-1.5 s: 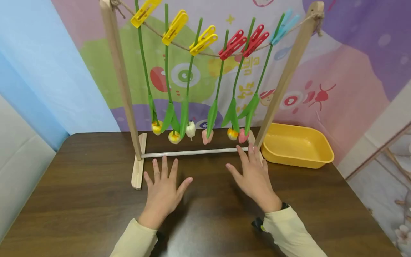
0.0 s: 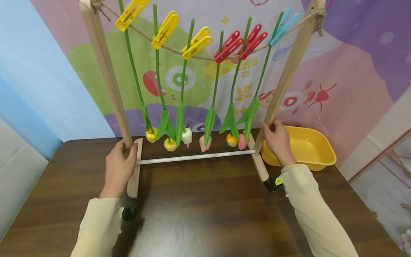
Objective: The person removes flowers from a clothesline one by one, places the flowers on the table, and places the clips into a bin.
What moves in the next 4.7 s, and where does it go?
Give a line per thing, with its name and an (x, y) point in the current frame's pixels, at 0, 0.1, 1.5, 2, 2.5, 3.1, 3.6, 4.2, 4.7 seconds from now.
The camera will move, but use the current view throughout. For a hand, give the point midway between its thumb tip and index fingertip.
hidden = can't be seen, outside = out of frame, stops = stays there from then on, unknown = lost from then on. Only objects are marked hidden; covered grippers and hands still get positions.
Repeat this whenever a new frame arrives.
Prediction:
left hand: (135, 142) (136, 143) (134, 147) (134, 149) (134, 146) (130, 150) (133, 144) (135, 127) (138, 110)
right hand: (259, 122) (259, 123) (261, 126) (261, 126) (261, 126) (264, 131) (247, 134) (226, 127) (197, 116)

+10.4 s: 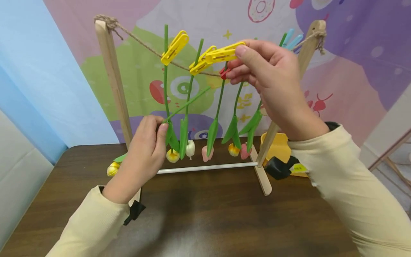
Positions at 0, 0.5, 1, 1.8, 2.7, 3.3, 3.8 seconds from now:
yellow tulip: (161, 124) (170, 150) (169, 164) (178, 178) (186, 182) (190, 186) (191, 186)
yellow clothespin: (225, 54) (249, 84) (268, 106) (304, 124) (292, 146) (284, 151) (277, 153)
left hand: (166, 127) (185, 150) (192, 161) (201, 175) (207, 177) (209, 181) (209, 182)
right hand: (231, 56) (253, 83) (270, 103) (305, 124) (293, 144) (282, 149) (275, 150)

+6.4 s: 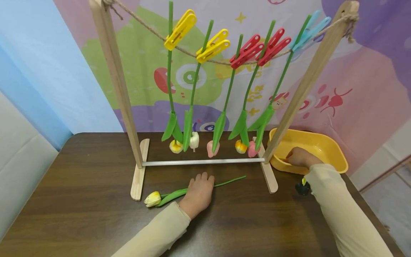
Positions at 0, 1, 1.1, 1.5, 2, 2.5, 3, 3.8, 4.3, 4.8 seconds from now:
left hand: (207, 184) (202, 184) (202, 184) (203, 184) (201, 183) (189, 174) (179, 170) (167, 161) (165, 147) (165, 128)

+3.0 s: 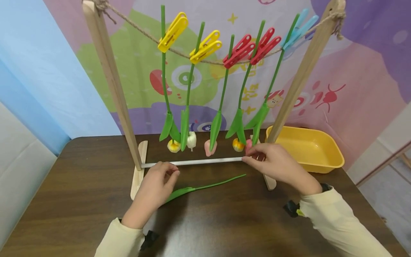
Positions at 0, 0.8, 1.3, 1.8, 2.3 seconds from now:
left hand: (178, 171) (165, 161) (163, 148) (162, 129) (164, 112)
right hand: (240, 157) (227, 152) (221, 140) (208, 124) (194, 97)

